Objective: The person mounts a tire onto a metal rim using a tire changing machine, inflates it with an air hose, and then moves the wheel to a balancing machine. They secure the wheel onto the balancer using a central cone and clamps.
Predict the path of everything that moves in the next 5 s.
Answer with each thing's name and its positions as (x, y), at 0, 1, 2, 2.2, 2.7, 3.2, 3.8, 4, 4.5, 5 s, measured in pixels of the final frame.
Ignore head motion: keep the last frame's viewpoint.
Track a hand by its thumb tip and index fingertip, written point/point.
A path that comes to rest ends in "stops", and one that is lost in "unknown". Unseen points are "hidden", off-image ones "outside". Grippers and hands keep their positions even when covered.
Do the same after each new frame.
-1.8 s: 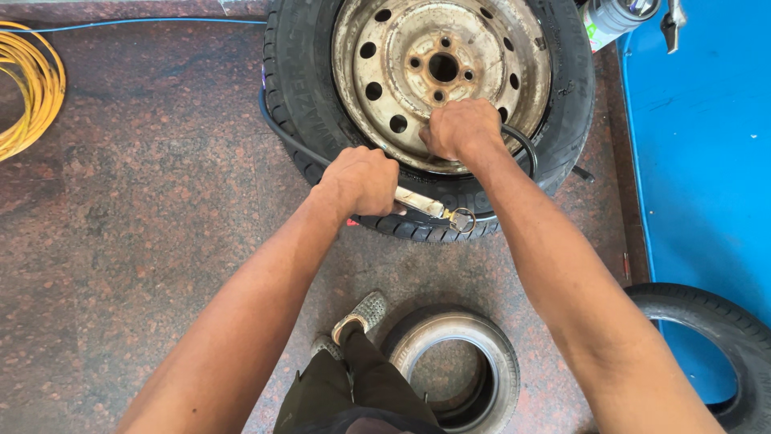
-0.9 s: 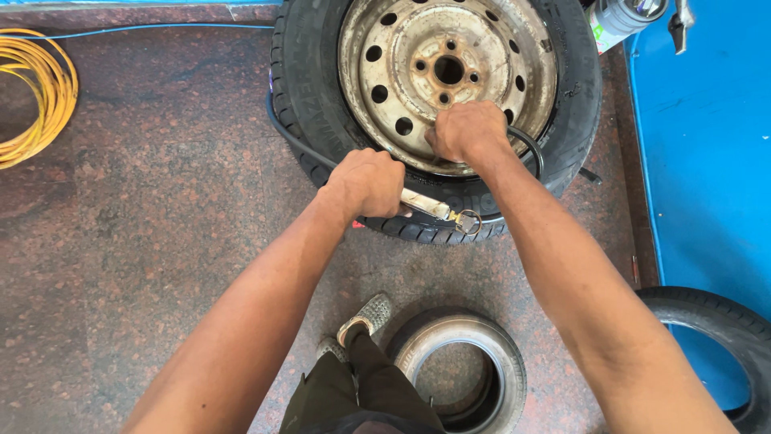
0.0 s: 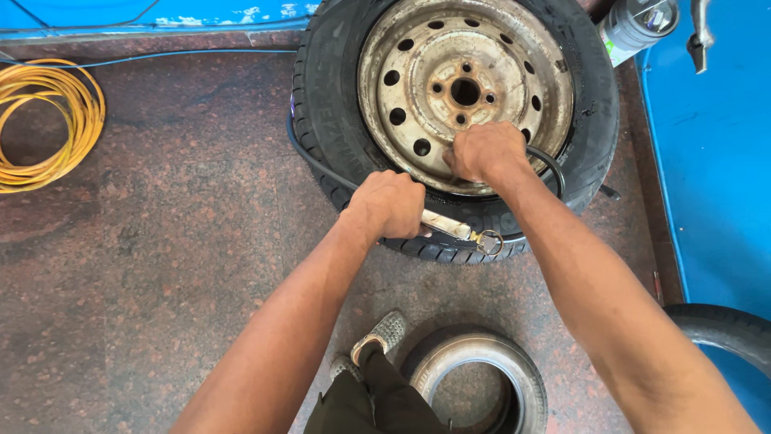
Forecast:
right hand: (445, 158)/(470, 157) (444, 157)/(469, 155) (441, 155)/(468, 155) (442, 156)/(466, 156) (448, 158)/(456, 157) (448, 158)/(454, 157) (446, 159)/(468, 162) (446, 159)/(467, 162) (441, 150)/(464, 153) (441, 146)/(458, 140)

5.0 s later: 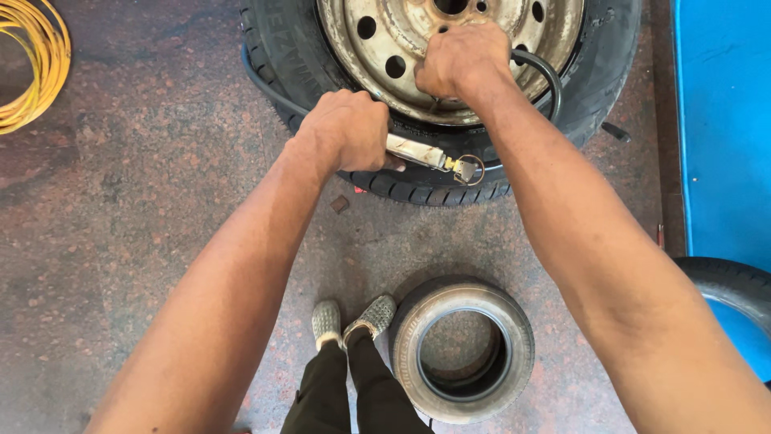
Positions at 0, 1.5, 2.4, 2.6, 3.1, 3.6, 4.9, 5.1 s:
metal tire inflator gauge with black hose: (412, 151) (423, 146) stops
left hand: (397, 168)/(366, 143) (398, 162)/(372, 135) (396, 160)/(375, 135) (398, 160)/(375, 132) (400, 161)/(377, 131) (395, 157)/(375, 133) stops

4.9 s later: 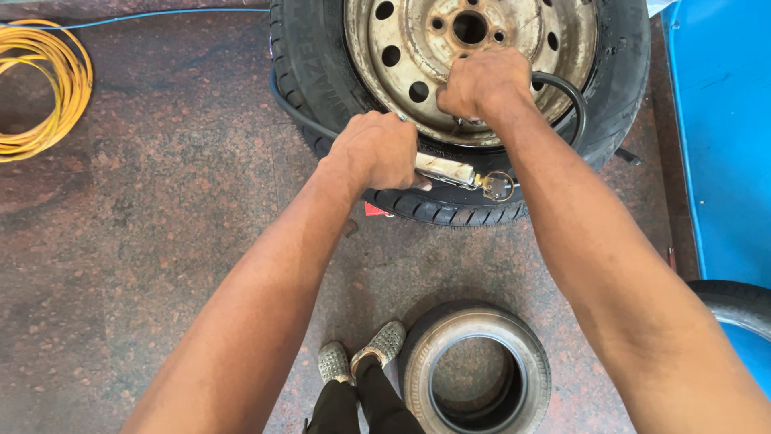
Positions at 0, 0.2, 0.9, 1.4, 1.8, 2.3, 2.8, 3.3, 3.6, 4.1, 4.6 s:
metal tire inflator gauge with black hose: (441, 169) (441, 168) (440, 168) (438, 168) (436, 169) (420, 174) hidden hidden hidden hidden hidden
red-handled valve core tool: (672, 258) (672, 258) (672, 258) (672, 258) (672, 258) (672, 258) (672, 258) (672, 258) (672, 258) (659, 267) (667, 274)
right hand: (451, 96)/(470, 90) (451, 95)/(471, 90) (449, 93)/(468, 89) (447, 95)/(468, 91) (444, 95)/(464, 92) (441, 98)/(450, 93) (497, 87)/(502, 70) (662, 274)/(661, 273) (651, 286)/(654, 283) (641, 274)/(650, 274) (644, 281)/(650, 284)

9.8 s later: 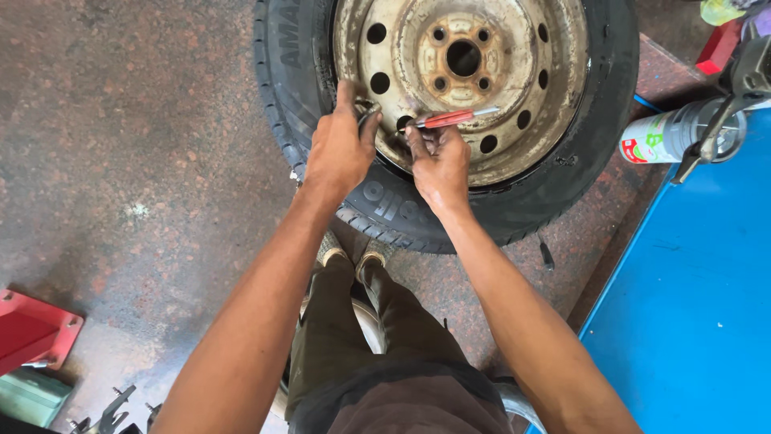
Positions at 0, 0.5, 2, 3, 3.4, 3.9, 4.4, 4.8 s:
red-handled valve core tool: (448, 119) (412, 107) (415, 122) (411, 118) (411, 118) (415, 118) (408, 124) (407, 126)
left hand: (376, 117)/(355, 90) (409, 141)/(402, 102) (417, 131)/(413, 115) (414, 131)/(408, 110) (407, 133)/(405, 115) (400, 137)/(399, 125) stops
right hand: (409, 129)/(416, 123) (416, 137)/(409, 123) (421, 117)/(444, 100) (415, 117)/(442, 101) (416, 117)/(452, 100) (420, 120)/(453, 98) (421, 132)/(443, 99) (433, 125)/(428, 111)

